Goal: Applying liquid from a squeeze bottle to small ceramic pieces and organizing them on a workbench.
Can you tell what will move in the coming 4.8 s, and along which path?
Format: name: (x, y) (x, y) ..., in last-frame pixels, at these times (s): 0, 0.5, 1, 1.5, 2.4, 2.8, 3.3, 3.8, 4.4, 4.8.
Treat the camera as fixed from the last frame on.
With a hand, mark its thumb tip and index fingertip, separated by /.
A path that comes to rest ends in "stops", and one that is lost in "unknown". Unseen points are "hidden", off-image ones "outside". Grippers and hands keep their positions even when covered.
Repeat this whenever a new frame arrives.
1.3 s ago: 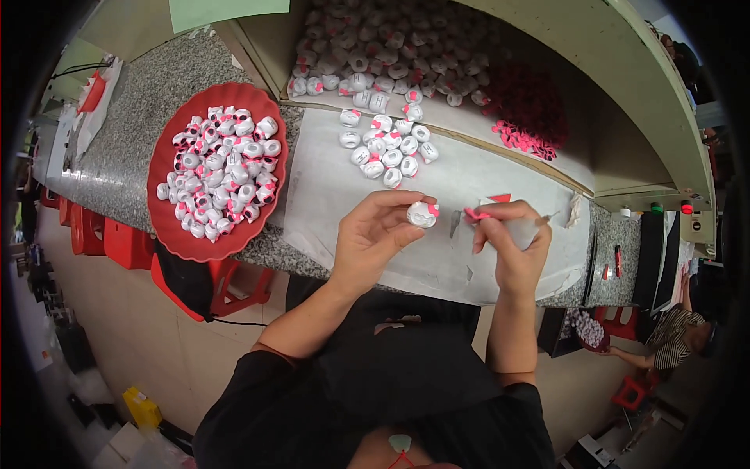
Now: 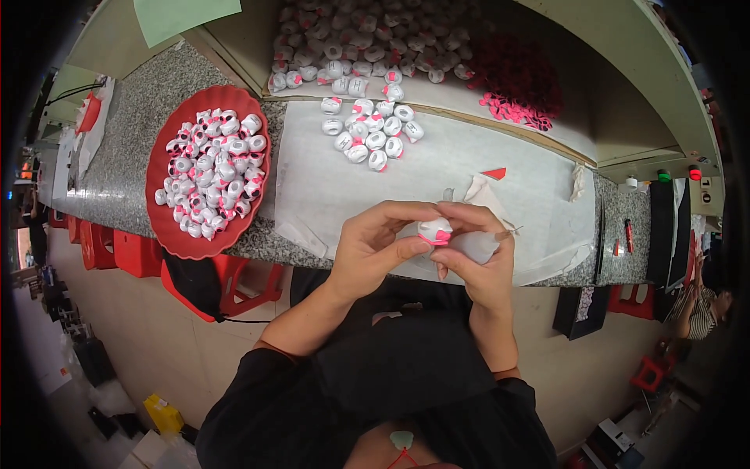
translucent squeeze bottle: (476, 245) (484, 247) (485, 250) (467, 257) (491, 223) (532, 233) (503, 296) (497, 298) stops
white ceramic cat head with pink bow: (435, 230) (440, 235) (439, 237) (420, 250) hidden hidden hidden hidden hidden hidden
white ceramic cat head with pink bow: (377, 161) (377, 161) (377, 161) (377, 161) (388, 165) (411, 192) (431, 215) (430, 217) (436, 225) (437, 228)
left hand: (422, 244)/(427, 215) (428, 253)/(437, 225) (428, 249)/(432, 220) (413, 263)/(416, 241) (384, 175)/(390, 163) (414, 208)/(417, 175) (428, 238)/(429, 194) (428, 238)/(430, 194) (433, 247)/(439, 202) (436, 252)/(441, 215)
right hand: (434, 252)/(445, 215) (439, 252)/(447, 224) (440, 252)/(447, 222) (424, 264)/(429, 238) (487, 236)/(488, 205) (525, 250)/(545, 223) (477, 321)/(524, 297) (458, 312)/(515, 298) (473, 317)/(523, 302) (466, 317)/(515, 299)

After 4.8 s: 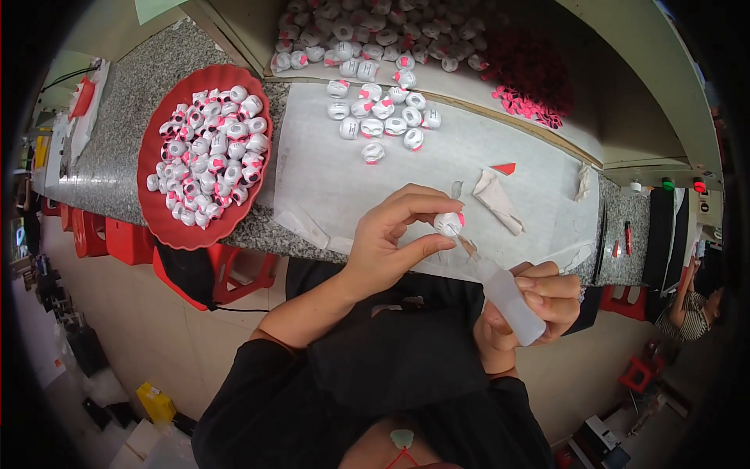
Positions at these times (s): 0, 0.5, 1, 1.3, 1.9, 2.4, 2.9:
translucent squeeze bottle: (511, 303) (512, 292) (520, 98) (507, 96) (502, 200) (478, 222) (512, 234)
white ceramic cat head with pink bow: (449, 223) (445, 215) (384, 172) (383, 169) (437, 200) (431, 196) (437, 202)
small pink toy glasses: hidden hidden hidden hidden (460, 189) (452, 192) (461, 229)
left hand: (446, 248)/(453, 209) (442, 239)/(449, 200) (390, 196)/(376, 154) (384, 190)/(373, 152) (435, 220)/(432, 179) (422, 216)/(420, 175) (430, 222)/(433, 187)
right hand: (479, 318)/(528, 302) (482, 304)/(533, 291) (513, 103)/(521, 88) (506, 105)/(510, 91) (462, 197)/(467, 191) (455, 204)/(458, 182) (471, 234)/(478, 226)

